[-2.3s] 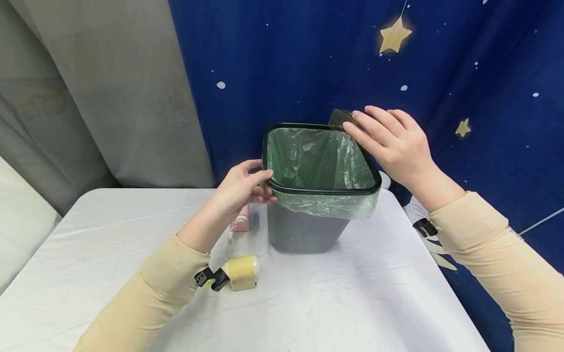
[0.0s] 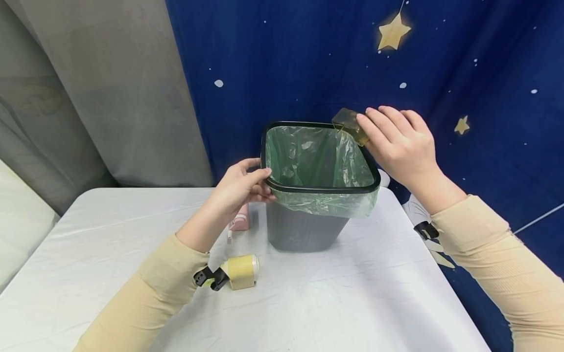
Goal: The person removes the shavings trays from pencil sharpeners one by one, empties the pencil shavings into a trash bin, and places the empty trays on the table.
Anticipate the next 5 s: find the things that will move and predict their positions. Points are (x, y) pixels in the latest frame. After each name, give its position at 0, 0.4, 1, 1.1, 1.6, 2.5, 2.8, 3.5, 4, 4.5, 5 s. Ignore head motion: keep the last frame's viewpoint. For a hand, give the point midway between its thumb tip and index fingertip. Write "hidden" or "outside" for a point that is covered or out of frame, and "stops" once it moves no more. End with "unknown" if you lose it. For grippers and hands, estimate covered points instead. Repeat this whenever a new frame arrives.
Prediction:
clear yellow shavings tray: (350, 124) (356, 124) (368, 123) (371, 123) (386, 120) (405, 134) (409, 140) (409, 157) (400, 172) (394, 185) (388, 197)
right hand: (361, 121) (364, 120) (375, 122) (378, 122) (390, 125) (407, 140) (411, 147) (410, 163) (400, 177) (393, 190) (386, 200)

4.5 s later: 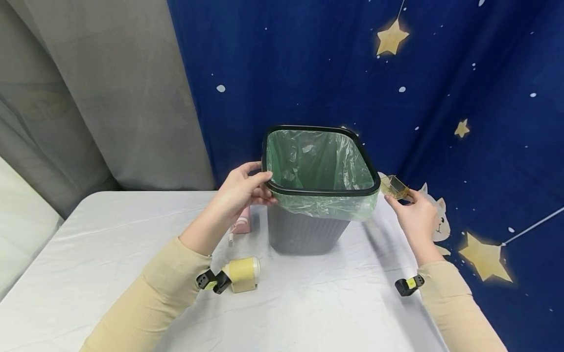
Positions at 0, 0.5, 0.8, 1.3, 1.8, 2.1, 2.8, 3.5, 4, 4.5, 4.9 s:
clear yellow shavings tray: (394, 188) (389, 200) (386, 204) (381, 214) (379, 220) (378, 223) (375, 226) stops
left hand: (263, 168) (263, 168) (264, 168) (264, 168) (264, 168) (263, 168) (263, 168) (263, 168) (262, 168) (261, 170) (252, 172)
right hand: (393, 193) (387, 203) (384, 209) (381, 217) (379, 225) (378, 228) (376, 232) (375, 236) (375, 235) (376, 232) (377, 224)

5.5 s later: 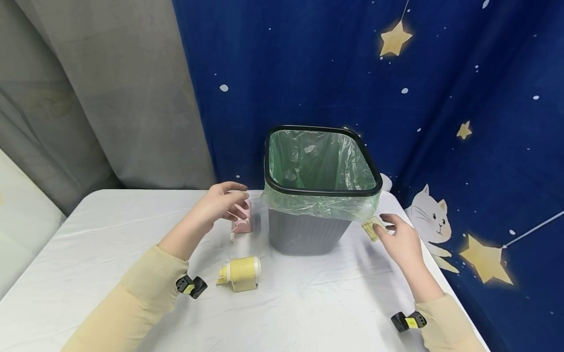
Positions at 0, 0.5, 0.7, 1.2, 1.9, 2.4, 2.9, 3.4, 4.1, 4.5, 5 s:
left hand: (241, 193) (232, 198) (231, 199) (230, 207) (233, 212) (238, 215) (237, 218) (238, 217) (236, 218) (229, 214) (224, 208)
right hand: (374, 220) (370, 224) (365, 229) (345, 241) (311, 257) (297, 262) (290, 264) unknown

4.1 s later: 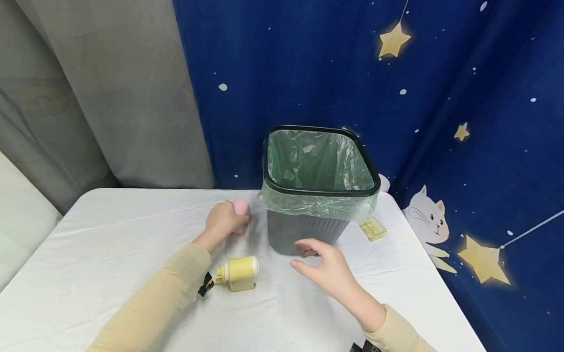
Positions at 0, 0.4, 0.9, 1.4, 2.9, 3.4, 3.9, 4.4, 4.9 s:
pink pencil sharpener: (241, 214) (235, 212) (233, 210) (231, 208) (242, 235) (247, 244) (253, 255) (257, 266) (259, 271)
clear pink shavings tray: hidden hidden hidden (245, 211) (264, 235) (268, 243) (276, 256) (280, 267) (282, 274)
left hand: (235, 218) (228, 214) (222, 208) (219, 203) (233, 233) (239, 242) (247, 256) (253, 268) (255, 272)
right hand: (288, 254) (289, 249) (289, 244) (294, 238) (299, 240) (286, 252) (278, 261) (272, 270) (270, 277)

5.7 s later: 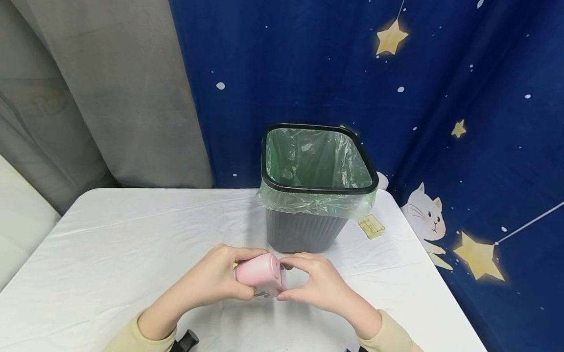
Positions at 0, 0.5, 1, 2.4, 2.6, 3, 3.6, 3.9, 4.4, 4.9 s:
pink pencil sharpener: (259, 274) (260, 275) (259, 275) (257, 276) (251, 273) (249, 273) (246, 275) (244, 278) (245, 290) (247, 298)
clear pink shavings tray: (283, 277) (283, 278) (284, 278) (283, 279) (284, 274) (288, 270) (296, 266) (298, 262) (304, 258) (309, 254)
left hand: (255, 276) (255, 278) (254, 278) (253, 278) (249, 276) (247, 276) (243, 279) (242, 282) (241, 295) (241, 304)
right hand: (272, 281) (273, 282) (274, 281) (280, 281) (286, 276) (293, 273) (301, 267) (304, 265) (310, 261) (314, 257)

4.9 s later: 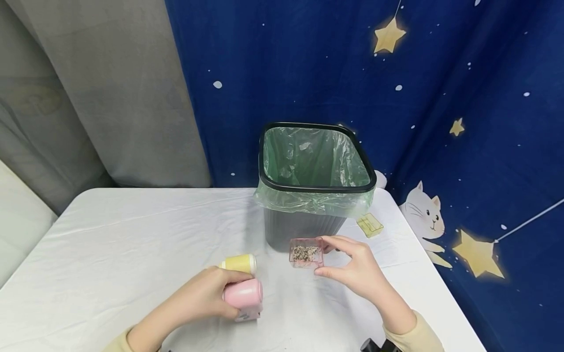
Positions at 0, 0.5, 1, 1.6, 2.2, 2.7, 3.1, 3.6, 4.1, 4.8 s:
clear pink shavings tray: (307, 253) (309, 249) (314, 245) (322, 237) (329, 230) (335, 221) (342, 213) (350, 199) (353, 187) (351, 175)
left hand: (238, 304) (239, 307) (239, 307) (239, 309) (241, 308) (239, 279) (236, 240) (238, 202) (238, 180) (249, 168)
right hand: (312, 256) (315, 252) (321, 249) (331, 241) (337, 234) (343, 228) (350, 219) (357, 205) (361, 191) (357, 178)

